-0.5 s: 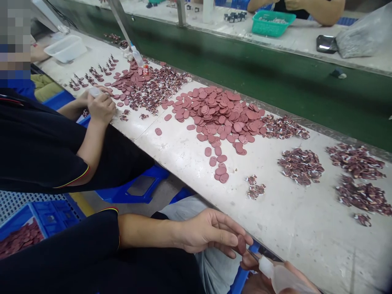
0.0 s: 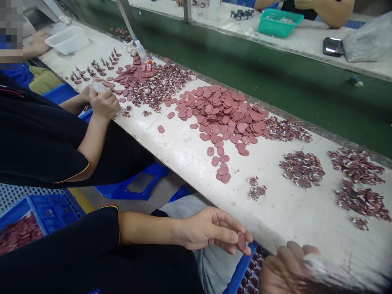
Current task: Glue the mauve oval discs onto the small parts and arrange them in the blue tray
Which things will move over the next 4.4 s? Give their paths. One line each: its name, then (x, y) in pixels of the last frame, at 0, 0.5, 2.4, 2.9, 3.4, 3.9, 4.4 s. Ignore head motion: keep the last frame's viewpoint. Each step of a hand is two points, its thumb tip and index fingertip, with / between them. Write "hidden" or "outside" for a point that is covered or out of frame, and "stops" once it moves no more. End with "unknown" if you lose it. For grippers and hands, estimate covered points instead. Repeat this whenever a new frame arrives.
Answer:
mauve oval disc: (241, 241) (231, 224) hidden hidden outside outside hidden
mauve oval disc: hidden hidden hidden hidden (234, 186) (237, 187) (237, 216)
left hand: (238, 239)/(243, 234) (229, 222)/(234, 218) (245, 257)/(248, 243) (228, 188)/(236, 185) (232, 190)/(238, 177) (234, 191)/(235, 182) (232, 214)/(244, 212)

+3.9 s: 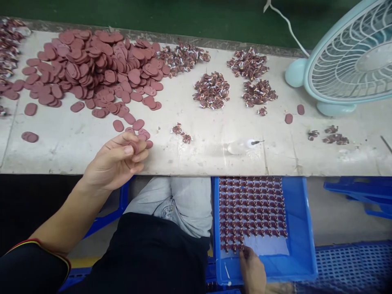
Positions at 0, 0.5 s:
mauve oval disc: (137, 145) (159, 172)
left hand: (135, 151)/(133, 141) (151, 174)/(164, 164)
right hand: (239, 248)/(241, 248) (246, 206)/(242, 200)

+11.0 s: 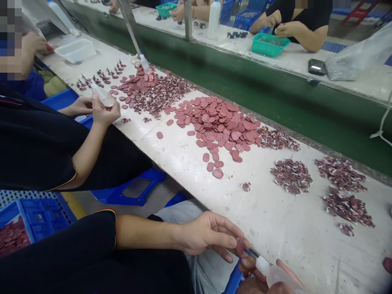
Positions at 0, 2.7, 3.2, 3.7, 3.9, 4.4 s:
mauve oval disc: (239, 246) (218, 214) (229, 233) (238, 253) (244, 277) outside
small brown and white part: (246, 187) (247, 215) (245, 232) (242, 252) (247, 276) outside
left hand: (236, 244)/(245, 240) (215, 215)/(220, 209) (225, 242)/(226, 230) (233, 263)/(231, 255) (236, 280)/(232, 276) (237, 228)/(234, 223)

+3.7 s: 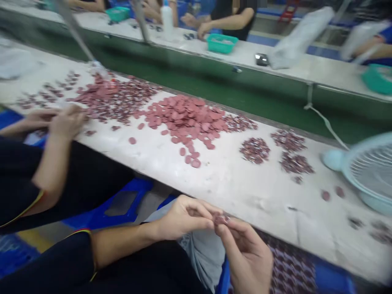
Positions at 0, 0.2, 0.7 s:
mauve oval disc: (219, 220) (228, 238) outside
small brown and white part: (223, 219) (238, 241) outside
left hand: (214, 229)/(214, 224) (222, 243)/(219, 241) (217, 202)/(215, 200)
right hand: (219, 233)/(223, 225) (229, 247)/(229, 239) outside

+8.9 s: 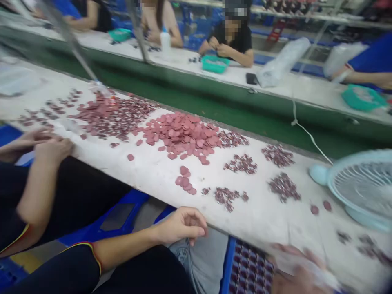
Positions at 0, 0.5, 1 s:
left hand: (205, 234)/(206, 228) (210, 250)/(214, 247) (209, 260)/(220, 247)

